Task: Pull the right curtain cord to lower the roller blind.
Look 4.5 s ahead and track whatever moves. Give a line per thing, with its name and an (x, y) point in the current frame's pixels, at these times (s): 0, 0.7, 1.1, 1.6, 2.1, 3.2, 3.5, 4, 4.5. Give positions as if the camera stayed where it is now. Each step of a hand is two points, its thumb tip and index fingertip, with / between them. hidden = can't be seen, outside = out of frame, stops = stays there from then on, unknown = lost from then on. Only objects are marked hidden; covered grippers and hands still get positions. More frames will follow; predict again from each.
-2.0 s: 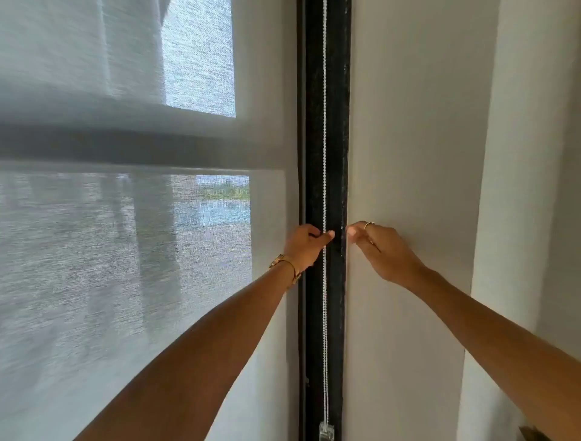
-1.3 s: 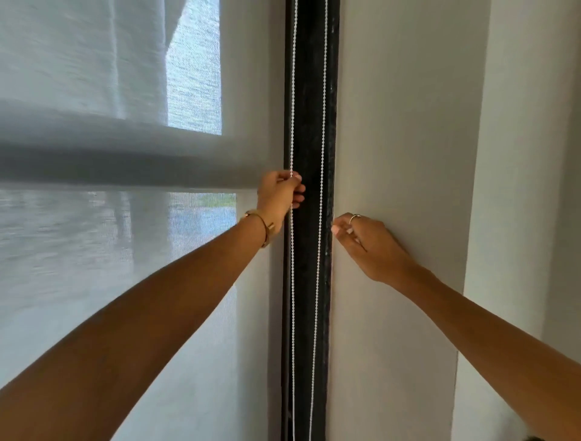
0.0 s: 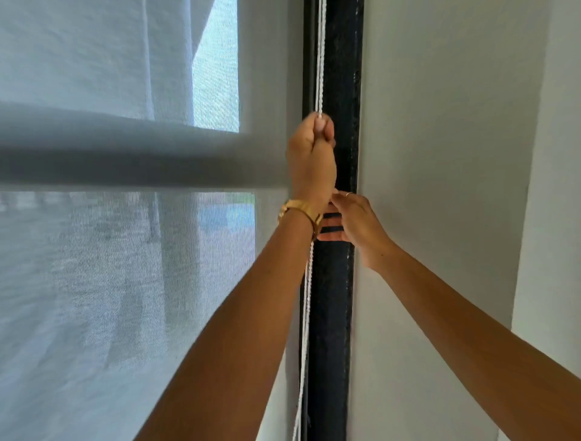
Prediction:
white beaded blind cord: (311, 247) (305, 243) (286, 268) (286, 284) (282, 300) (292, 257) (285, 251) (289, 290) (299, 261)
grey mesh roller blind: (150, 218) (119, 233) (63, 281) (89, 266) (42, 273) (117, 250) (80, 250) (80, 257) (98, 230)
left hand: (318, 130)/(333, 139) (294, 363)/(303, 389) (285, 374)/(301, 385) (261, 186)/(294, 190) (273, 180)/(284, 200) (281, 370)/(284, 393) (275, 374)/(278, 395) (261, 276)/(281, 280) (278, 141)/(311, 152)
right hand: (331, 190)/(313, 201) (296, 157)/(273, 165) (305, 174)/(284, 185) (280, 351)/(267, 381) (276, 422)/outside (291, 134)/(267, 141) (294, 161)/(274, 163) (301, 193)/(280, 206) (294, 300)/(274, 308)

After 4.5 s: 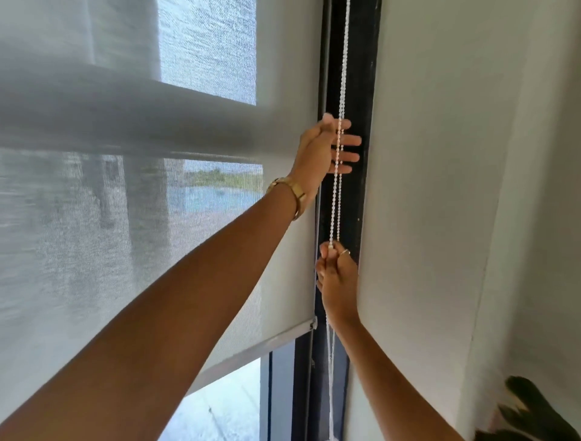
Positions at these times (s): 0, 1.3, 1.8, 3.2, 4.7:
white beaded blind cord: (335, 218) (319, 222) (329, 205) (339, 214) (319, 218)
grey mesh roller blind: (154, 191) (147, 175) (143, 140) (152, 92) (145, 52)
left hand: (329, 117)/(349, 128) (324, 108)/(343, 116) (323, 235)/(332, 243) (335, 148)/(352, 156) (308, 238)/(324, 241)
right hand: (330, 250)/(314, 257) (334, 227)/(317, 227) (345, 111)/(322, 115) (335, 230)/(319, 235) (358, 223)/(334, 226)

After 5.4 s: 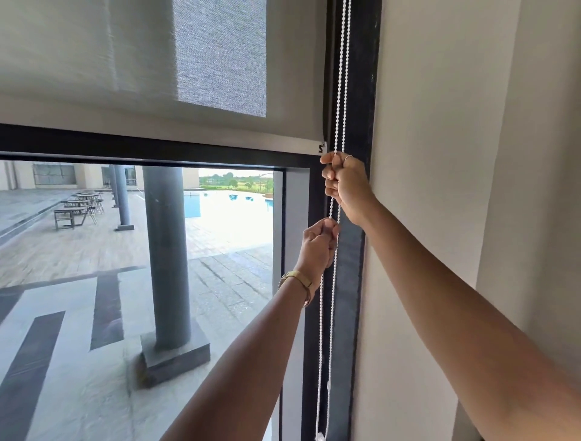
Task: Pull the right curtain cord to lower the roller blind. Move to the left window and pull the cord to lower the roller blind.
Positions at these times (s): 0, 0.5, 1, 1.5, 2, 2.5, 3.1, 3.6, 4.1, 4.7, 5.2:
white beaded blind cord: (333, 214) (318, 235) (321, 234) (321, 234) hidden hidden hidden hidden hidden hidden hidden
grey mesh roller blind: (162, 70) (122, 64) (122, 64) (122, 64) (122, 64) hidden hidden hidden hidden hidden hidden
left hand: (324, 233)/(336, 238) (312, 259)/(319, 259) (185, 405)/(189, 354) unknown
right hand: (335, 167)/(320, 165) (327, 220)/(321, 208) (264, 372)/(254, 320) unknown

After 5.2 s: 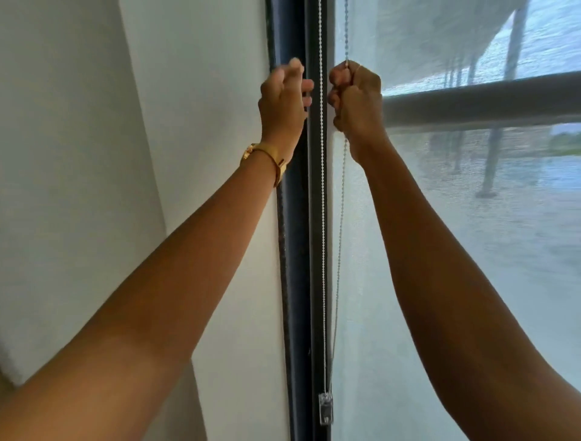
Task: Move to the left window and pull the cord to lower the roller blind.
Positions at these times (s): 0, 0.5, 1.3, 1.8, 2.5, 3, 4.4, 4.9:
white beaded blind cord: (342, 200) (301, 242) (299, 227) (305, 207) (322, 223) (300, 237) (309, 221) (313, 232)
grey mesh roller blind: (463, 209) (483, 246) (498, 257) (488, 230) (486, 223) (477, 231) (468, 186) (472, 160)
left hand: (293, 66)/(303, 74) outside (296, 215)/(307, 220) (294, 311)/(302, 323) (277, 155)/(307, 160) (293, 144)/(304, 167) (285, 273)/(305, 262) (300, 122)/(320, 124)
right hand: (345, 96)/(335, 92) (294, 174)/(276, 184) (335, 238)/(311, 237) (299, 100)/(268, 102) (317, 248)/(303, 258) (304, 304)/(286, 320) (315, 216)/(298, 227) (307, 299)/(297, 314)

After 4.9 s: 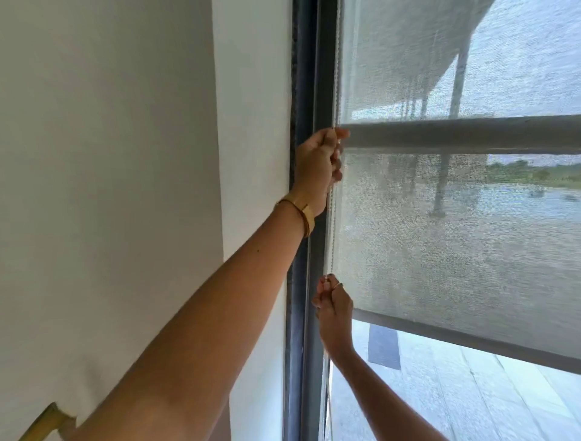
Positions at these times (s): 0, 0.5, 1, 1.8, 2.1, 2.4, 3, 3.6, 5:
white beaded blind cord: (331, 227) (310, 217) (329, 211) (354, 220) (352, 206) (349, 208) (324, 217) (326, 190) (319, 201)
grey mesh roller blind: (458, 173) (443, 162) (468, 154) (485, 125) (488, 104) (498, 90) (514, 78) (487, 51) (452, 48)
left hand: (333, 135)/(350, 138) (308, 192)/(320, 206) (320, 250)/(332, 262) (318, 214)/(326, 212) (333, 67)/(361, 90) (347, 56)/(366, 63) (324, 130)/(337, 118) (315, 219)/(331, 221) (308, 241)/(321, 241)
right hand: (323, 285)/(318, 297) (323, 286)/(303, 293) (337, 126)/(319, 129) (358, 174)/(355, 172) (344, 234)/(348, 226) (343, 274)/(346, 267) (350, 201)/(328, 174) (337, 87)/(313, 77) (328, 152)/(318, 131)

